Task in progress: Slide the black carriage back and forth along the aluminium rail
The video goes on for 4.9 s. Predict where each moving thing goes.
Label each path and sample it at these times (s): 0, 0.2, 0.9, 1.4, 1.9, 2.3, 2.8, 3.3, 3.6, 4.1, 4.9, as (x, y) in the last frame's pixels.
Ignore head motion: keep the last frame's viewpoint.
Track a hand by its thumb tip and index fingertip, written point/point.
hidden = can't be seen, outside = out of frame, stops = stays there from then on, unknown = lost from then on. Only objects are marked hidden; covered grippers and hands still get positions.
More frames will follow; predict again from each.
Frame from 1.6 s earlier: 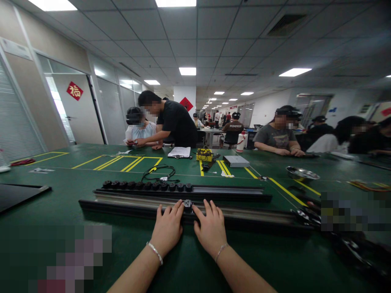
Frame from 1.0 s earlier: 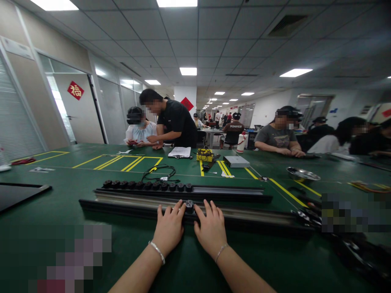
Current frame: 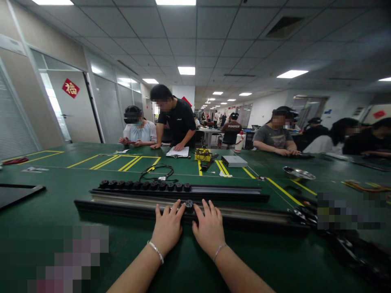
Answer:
left hand: (177, 222)/(186, 205) (178, 223)/(186, 205) (180, 223)/(188, 205) (180, 223)/(189, 205) (180, 225)/(188, 205) (182, 223)/(189, 205) stops
right hand: (194, 221)/(195, 205) (194, 221)/(195, 205) (195, 221)/(195, 204) (194, 221)/(196, 204) (194, 221)/(196, 205) (194, 221)/(196, 205) (194, 221)/(197, 204) (194, 221)/(198, 204) (194, 221)/(199, 204) (201, 214)/(203, 202) (221, 211)/(220, 202)

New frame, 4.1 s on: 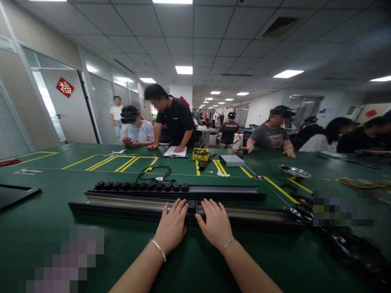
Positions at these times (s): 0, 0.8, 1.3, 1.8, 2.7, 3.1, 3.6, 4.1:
right hand: (198, 213)/(201, 202) (219, 211)/(218, 201) stops

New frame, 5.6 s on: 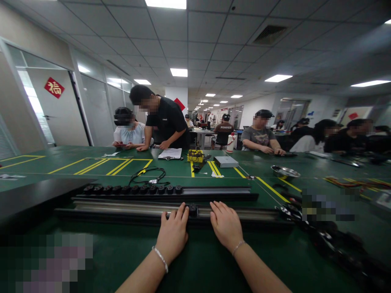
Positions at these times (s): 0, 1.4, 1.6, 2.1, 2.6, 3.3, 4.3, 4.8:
small black carriage: (193, 210) (195, 210) (196, 209) (196, 210) (196, 210) (198, 210) (200, 211) (202, 211)
right hand: (213, 212)/(210, 203) (214, 213)/(207, 200) (212, 215)/(205, 201) (201, 225)/(194, 209) (200, 227)/(194, 209) (203, 225)/(196, 210) stops

